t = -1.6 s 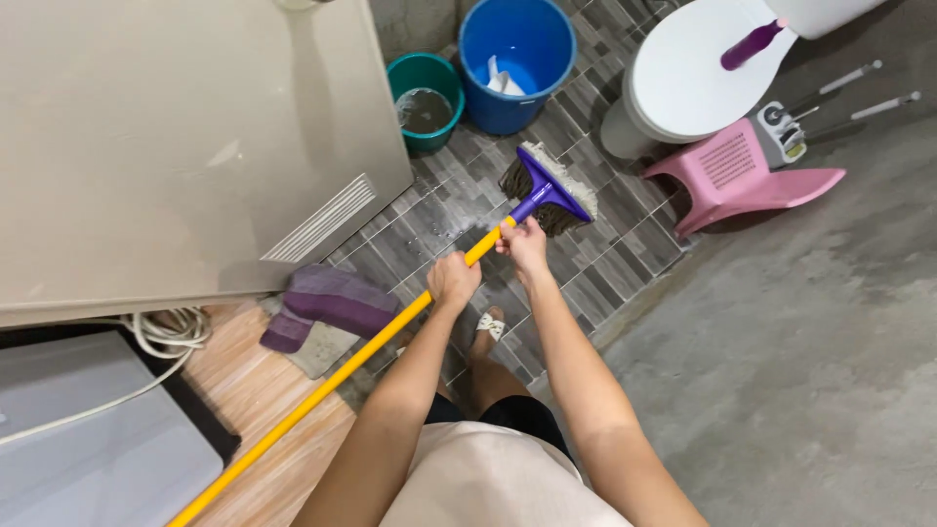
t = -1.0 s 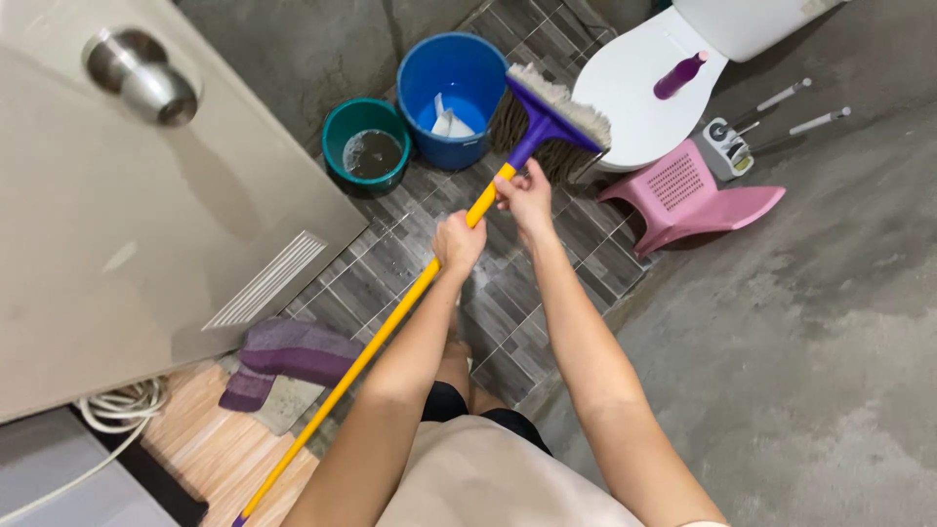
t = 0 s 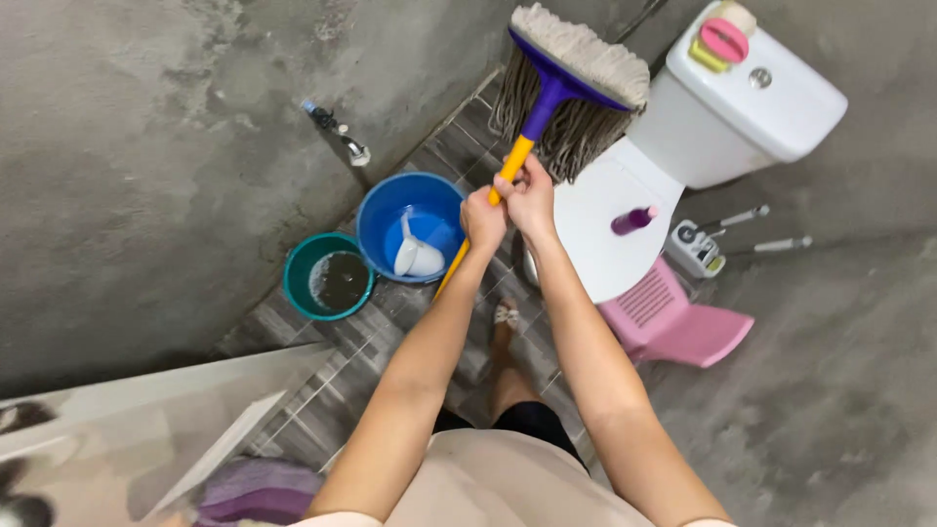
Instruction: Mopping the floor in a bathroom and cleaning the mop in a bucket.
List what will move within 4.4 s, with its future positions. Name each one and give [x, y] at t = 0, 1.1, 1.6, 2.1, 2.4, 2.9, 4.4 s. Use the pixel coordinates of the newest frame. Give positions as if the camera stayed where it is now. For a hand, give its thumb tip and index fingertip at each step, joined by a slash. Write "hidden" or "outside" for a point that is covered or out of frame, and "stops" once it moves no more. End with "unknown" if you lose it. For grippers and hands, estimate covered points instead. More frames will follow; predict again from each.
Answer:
string mop with yellow handle: [492, 201] [575, 18] outside outside outside outside outside
left hand: [507, 188]/[499, 201] outside outside outside outside outside outside
right hand: [495, 187]/[505, 164] [566, 43]/[569, 49] [535, 2]/[540, 8] outside outside outside outside

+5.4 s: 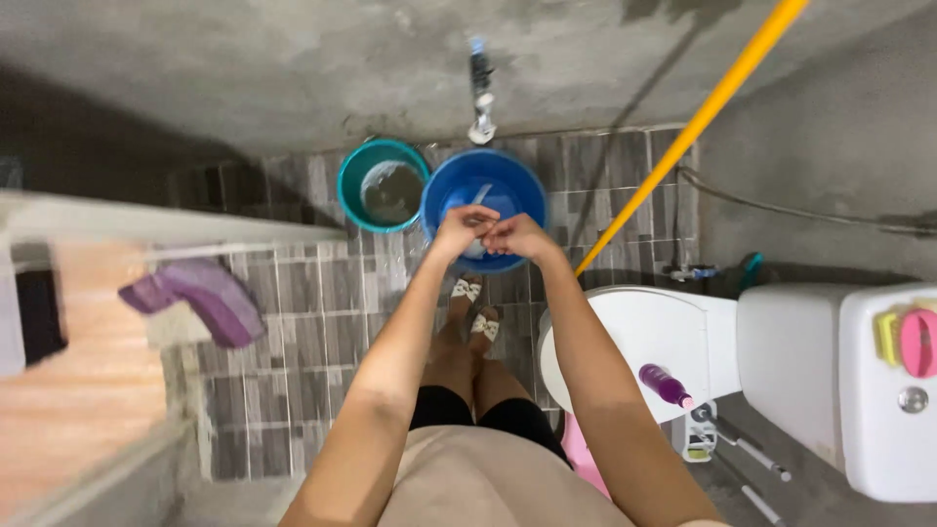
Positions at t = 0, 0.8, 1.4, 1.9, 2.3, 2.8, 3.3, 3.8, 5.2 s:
teal plastic bucket: [384, 186] [384, 186] [384, 186] [384, 186] [384, 186] [384, 186] [398, 175] [389, 201] [396, 221]
left hand: [492, 221]/[495, 215] [330, 178]/[330, 174] [359, 163]/[357, 149] [364, 174]/[363, 174] [372, 217]/[364, 213] [383, 221]/[369, 225] [380, 212]/[364, 210] [360, 226]/[348, 222] [371, 218]/[356, 207]
right hand: [487, 243]/[486, 243] [416, 193]/[415, 185] [389, 203]/[389, 200] [386, 198]/[387, 202] [394, 219]/[393, 214] [406, 217]/[404, 206] [403, 222]/[406, 221] [388, 242]/[385, 227] [389, 240]/[384, 233]

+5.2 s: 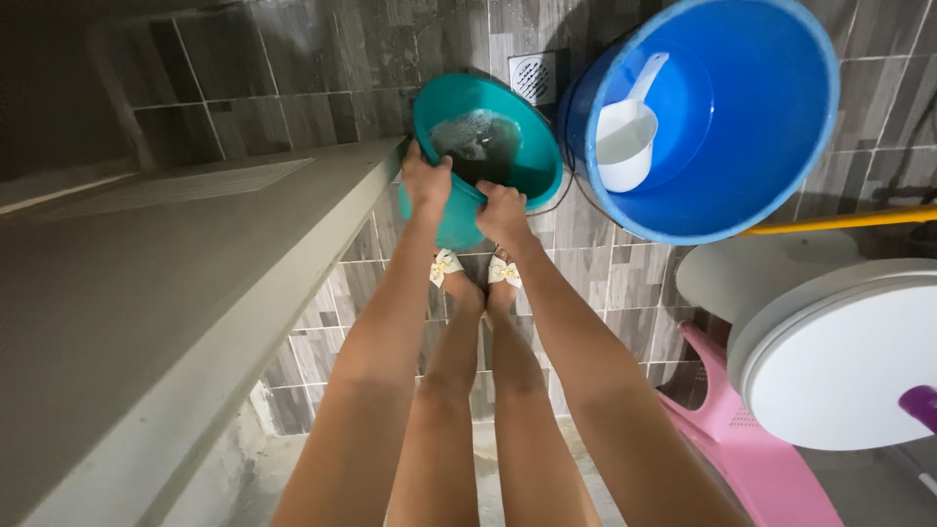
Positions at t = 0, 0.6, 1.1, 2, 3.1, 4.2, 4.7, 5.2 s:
teal plastic bucket: [480, 154] [496, 140] [494, 135] [493, 127] [479, 122] [462, 123] stops
left hand: [448, 159]/[417, 136] [457, 134]/[437, 106] [458, 119]/[443, 91] [469, 121]/[459, 87] [467, 115]/[457, 75] [476, 119]/[464, 77] [482, 119]/[469, 75] [488, 116]/[475, 73]
right hand: [486, 206]/[476, 191] [485, 192]/[481, 174] [475, 187]/[475, 181] [497, 171]/[496, 163] [503, 160]/[499, 152] [505, 159]/[498, 153] [511, 159]/[505, 153] [516, 152]/[509, 144]

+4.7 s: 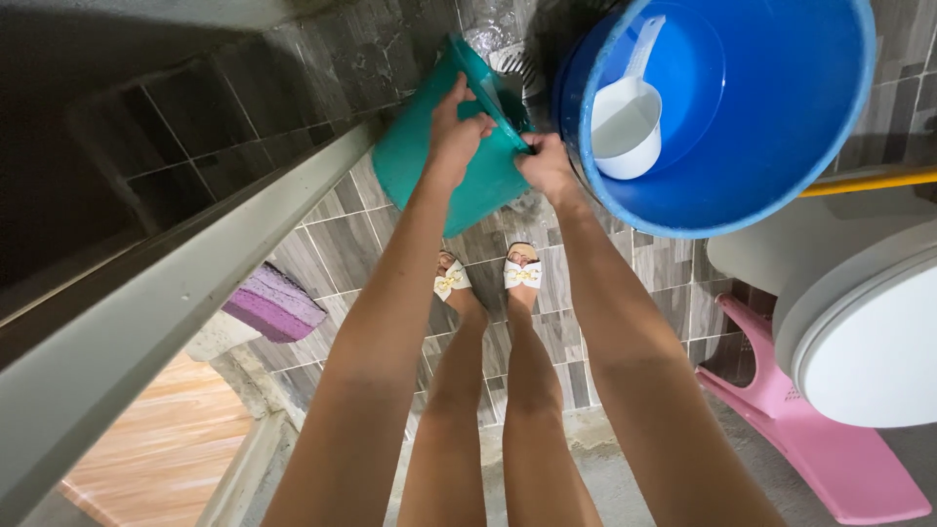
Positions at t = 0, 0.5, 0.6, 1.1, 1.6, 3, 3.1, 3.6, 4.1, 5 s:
teal plastic bucket: [454, 138] [455, 135] [453, 136] [456, 138] [455, 138] [478, 114] [479, 103] [473, 82] [462, 51] [462, 51]
white plastic water dipper: [627, 123] [627, 123] [627, 123] [627, 123] [627, 123] [627, 123] [627, 123] [627, 123] [606, 123] [625, 96]
left hand: [485, 121]/[465, 74] [490, 117]/[471, 70] [491, 115]/[473, 69] [491, 113]/[473, 67] [491, 111]/[472, 66] [459, 146]/[407, 114] [455, 149]/[404, 119] [445, 158]/[402, 124] [470, 120]/[431, 90] [514, 133]/[497, 113]
right hand: [523, 158]/[516, 152] [528, 149]/[520, 142] [529, 147]/[521, 138] [533, 144]/[524, 135] [531, 142]/[522, 131] [496, 191]/[484, 167] [492, 185]/[483, 163] [537, 137]/[533, 114] [620, 133]/[657, 137] [622, 136]/[618, 136]

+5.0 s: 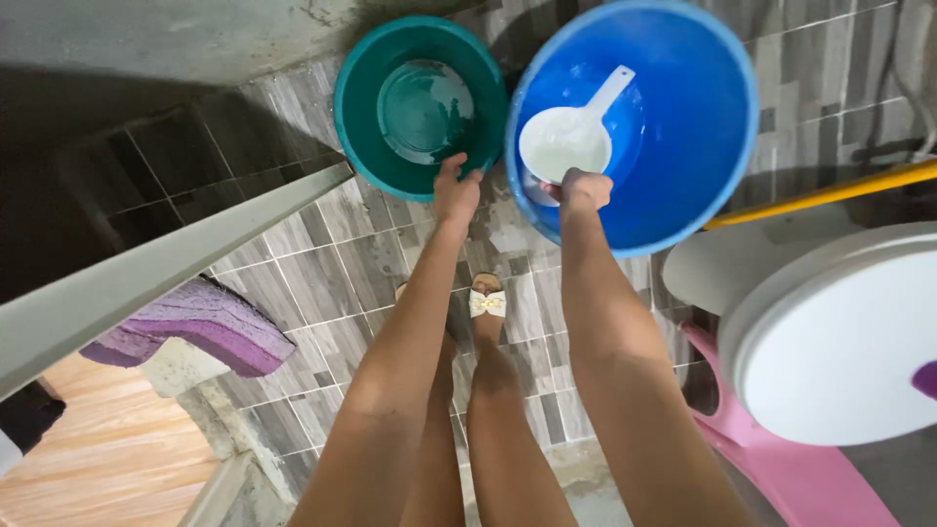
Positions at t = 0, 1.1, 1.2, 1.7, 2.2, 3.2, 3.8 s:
white plastic water dipper: [568, 142] [585, 107] [571, 116] [443, 116] [354, 45] [362, 28] [458, 67]
left hand: [479, 172]/[464, 156] [498, 66]/[521, 69] [472, 65]/[521, 67] [406, 151]/[404, 68] [380, 119]/[396, 29] [375, 100]/[394, 8] [443, 144]/[439, 138]
right hand: [571, 175]/[568, 175] [616, 179]/[666, 130] [609, 180]/[638, 133] [509, 151]/[493, 146] [471, 69]/[440, 60] [499, 62]/[477, 87] [486, 94]/[470, 76]

